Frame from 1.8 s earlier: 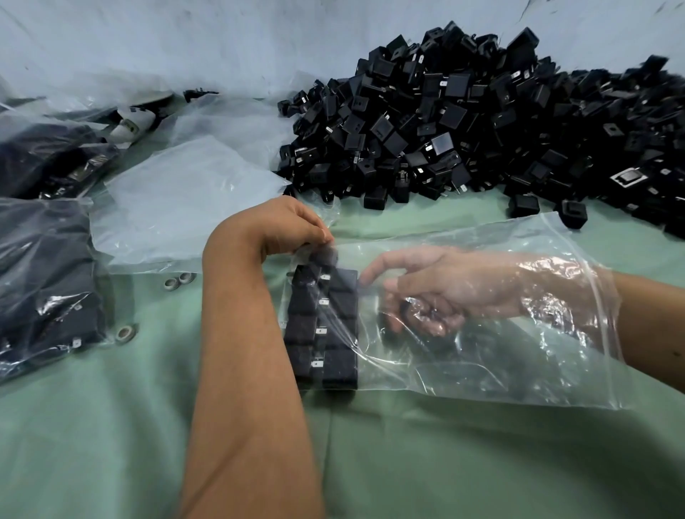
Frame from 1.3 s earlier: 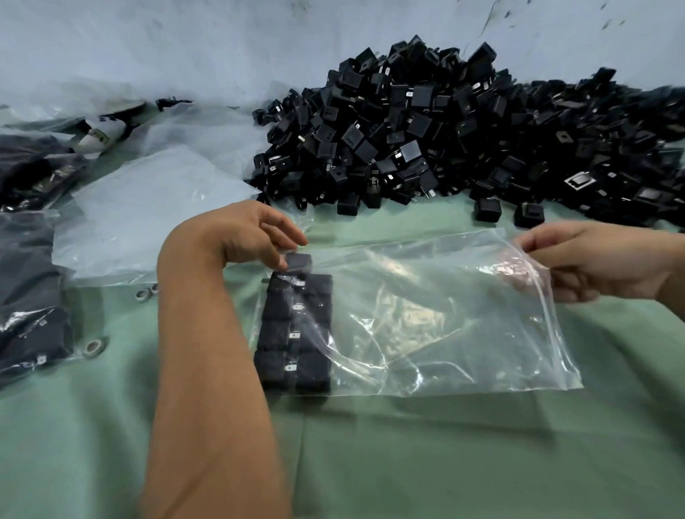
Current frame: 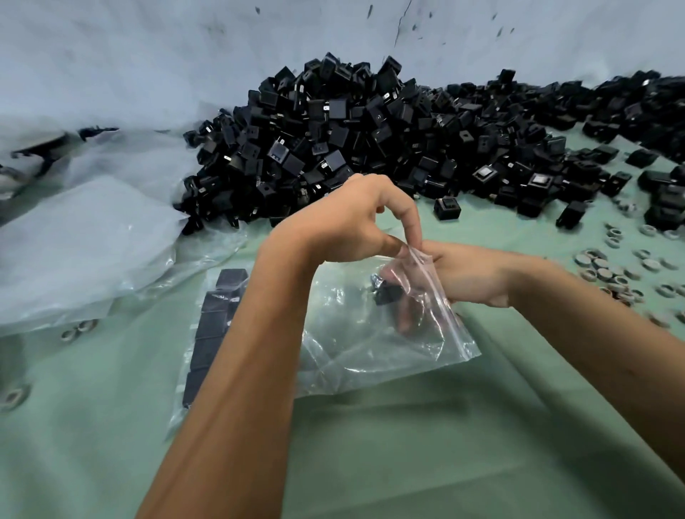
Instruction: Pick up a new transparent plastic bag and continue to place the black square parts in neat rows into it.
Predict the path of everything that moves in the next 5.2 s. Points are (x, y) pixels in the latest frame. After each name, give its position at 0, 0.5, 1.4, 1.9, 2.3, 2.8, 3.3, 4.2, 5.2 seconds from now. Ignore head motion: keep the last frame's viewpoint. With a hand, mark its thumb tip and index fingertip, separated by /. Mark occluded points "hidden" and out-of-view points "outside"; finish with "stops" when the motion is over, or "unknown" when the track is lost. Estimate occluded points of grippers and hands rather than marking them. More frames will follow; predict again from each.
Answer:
transparent zip bag: (326, 326) (324, 324) (349, 318) (350, 320) (356, 322) (347, 322) stops
black square plug part: (387, 290) (338, 312) (300, 297) (289, 298) (285, 289) (279, 278) (267, 277) (252, 280) (254, 276)
left hand: (414, 252)/(422, 244) (386, 250)/(403, 233) (244, 280)/(244, 266) (243, 280)/(244, 269) (243, 280)/(244, 270) (245, 277)/(244, 270) (244, 274)/(244, 268) (241, 268)/(242, 266) (249, 282)/(248, 267)
right hand: (387, 284)/(397, 302) (331, 284)/(363, 305) (331, 305)/(312, 288) (298, 299)/(282, 282) unknown

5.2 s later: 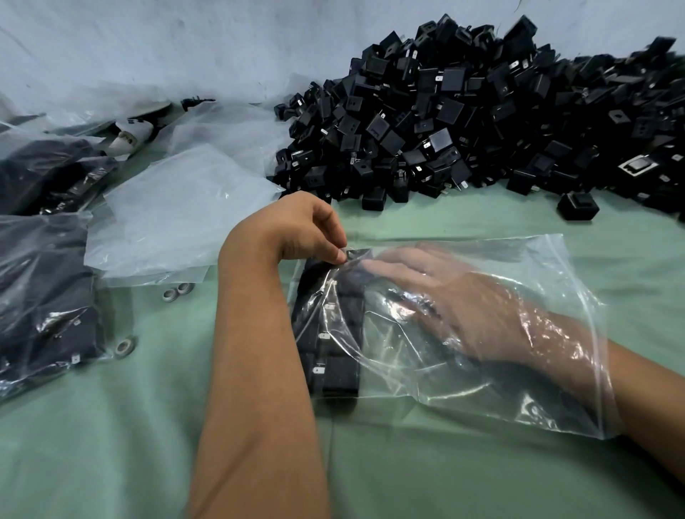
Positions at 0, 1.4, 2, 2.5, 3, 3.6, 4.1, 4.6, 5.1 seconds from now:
transparent zip bag: (452, 330) (454, 331) (453, 335) (451, 337) (452, 336) (450, 338) (449, 337) (434, 330) (429, 334)
black square plug part: (578, 207) (578, 207) (578, 207) (578, 207) (578, 207) (578, 207) (578, 207) (578, 207) (618, 240)
left hand: (339, 265)/(340, 249) (338, 288)/(349, 254) (319, 257)/(330, 249) (318, 255)/(334, 253) (332, 249)/(339, 252) (355, 252)/(341, 254) (349, 259)/(340, 254) (344, 256)/(346, 241) (558, 278)/(620, 293)
right hand: (395, 289)/(361, 247) (387, 288)/(354, 263) (390, 291)/(369, 275) (385, 288)/(373, 267) (380, 286)/(373, 279) (380, 287)/(375, 283) (384, 303)/(369, 283) (599, 233)/(592, 250) (594, 249)/(586, 237)

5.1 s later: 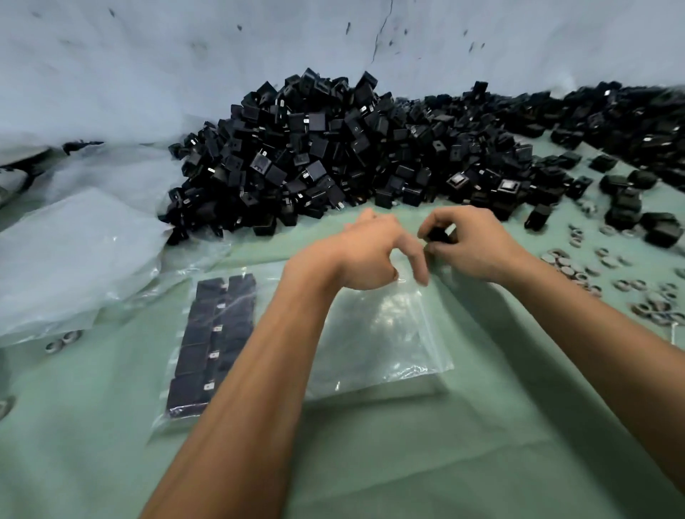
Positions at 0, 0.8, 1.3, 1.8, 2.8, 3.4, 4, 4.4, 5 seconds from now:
transparent zip bag: (308, 334) (303, 332) (331, 322) (333, 319) (311, 340) (301, 344) (299, 338) (301, 331) (319, 319)
black square plug part: (439, 238) (312, 347) (281, 363) (279, 379) hidden hidden (281, 380) stops
black square plug part: hidden hidden hidden hidden hidden (403, 216) (390, 286) (346, 319) (280, 337)
left hand: (395, 271)/(432, 276) (381, 262)/(393, 252) (246, 201)/(241, 193) (232, 214)/(233, 211) (373, 268)/(401, 258) (375, 285)/(381, 273) (376, 267)/(379, 253) (375, 253)/(377, 238) (355, 228)/(360, 214)
right hand: (429, 246)/(422, 238) (305, 335)/(296, 337) (281, 352)/(282, 350) (299, 354)/(279, 353) (416, 220)/(412, 220) (396, 225)/(398, 210) (375, 309)/(388, 285) (355, 331)/(339, 316) (285, 339)/(275, 326)

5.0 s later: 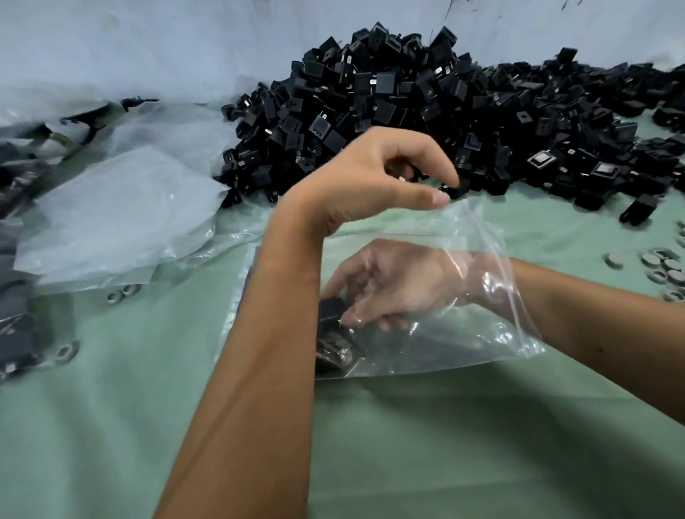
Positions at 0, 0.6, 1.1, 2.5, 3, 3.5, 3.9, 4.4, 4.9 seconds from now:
transparent zip bag: (375, 300) (387, 304) (386, 304) (363, 306) (390, 299) (388, 299) (391, 303) (383, 309) (372, 316)
black square plug part: hidden hidden hidden (412, 296) (334, 290) (325, 297) stops
left hand: (438, 202)/(445, 186) (305, 152)/(298, 141) (327, 170)/(324, 161) (455, 221)/(455, 210) (358, 176)/(358, 170) (299, 174)/(301, 182) (348, 223)/(353, 220) (324, 246)/(330, 238) (297, 221)/(305, 215)
right hand: (343, 317)/(332, 302) (342, 317)/(332, 318) (354, 311)/(336, 305) (418, 301)/(408, 288) (339, 279)/(334, 271) (325, 292)/(317, 289) (409, 271)/(394, 273) (437, 166)/(437, 177) (299, 211)/(312, 193)

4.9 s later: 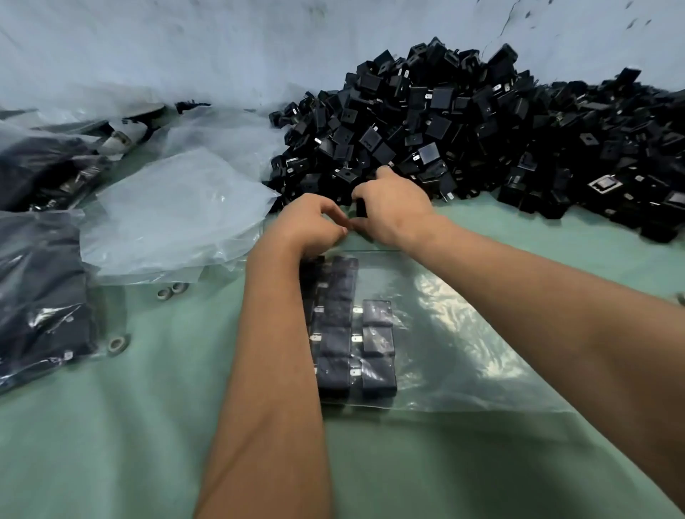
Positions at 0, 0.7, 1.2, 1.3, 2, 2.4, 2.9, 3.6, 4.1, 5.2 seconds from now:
transparent zip bag: (423, 337) (423, 337) (415, 339) (415, 337) (422, 324) (434, 319) (436, 318) (432, 320) (434, 319) (413, 332)
black square plug part: (362, 208) (589, 271) (497, 323) (477, 324) (411, 299) (380, 287) stops
left hand: (344, 231)/(352, 226) (505, 259)/(573, 268) (542, 269)/(556, 258) (539, 265)/(554, 255) (537, 251)/(548, 237) (396, 192)/(399, 186) (365, 239)/(365, 240) (357, 258)/(357, 255) (357, 258)/(357, 255) (497, 277)/(527, 256)
right hand: (344, 222)/(358, 204) (565, 263)/(569, 248) (500, 325)/(491, 316) (480, 326)/(471, 313) (407, 292)/(403, 287) (393, 285)/(383, 282) (381, 280)/(369, 278) (371, 283)/(368, 294) (367, 288)/(358, 285) (551, 224)/(543, 216)

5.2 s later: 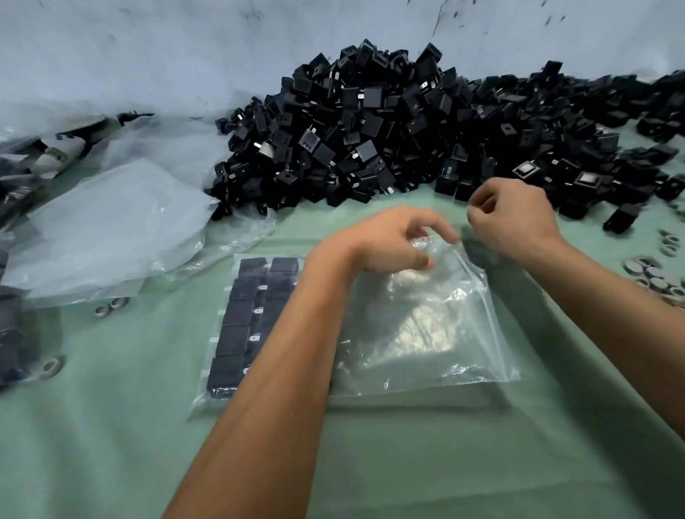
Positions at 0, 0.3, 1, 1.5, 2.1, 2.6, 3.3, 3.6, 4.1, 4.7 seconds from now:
transparent zip bag: (355, 323) (357, 326) (347, 327) (347, 327) (356, 317) (377, 314) (375, 316) (380, 313) stops
black square plug part: hidden (481, 202) (461, 248) (449, 277) (369, 298) (357, 273) (335, 265) (329, 264) (317, 264) (311, 264)
left hand: (426, 264)/(452, 242) (422, 261)/(481, 267) (428, 262)/(441, 249) (414, 262)/(422, 250) (441, 236)/(457, 218) (298, 251)/(301, 245) (308, 249)/(311, 246) (301, 247)/(308, 250) (260, 210)/(271, 196) (270, 224)/(280, 212)
right hand: (478, 210)/(471, 203) (472, 212)/(478, 207) (454, 257)/(448, 247) (445, 290)/(429, 282) (368, 320)/(354, 289) (362, 276)/(358, 264) (355, 284)/(324, 246) (356, 288)/(324, 249) (338, 280)/(324, 256) (349, 282)/(315, 256)

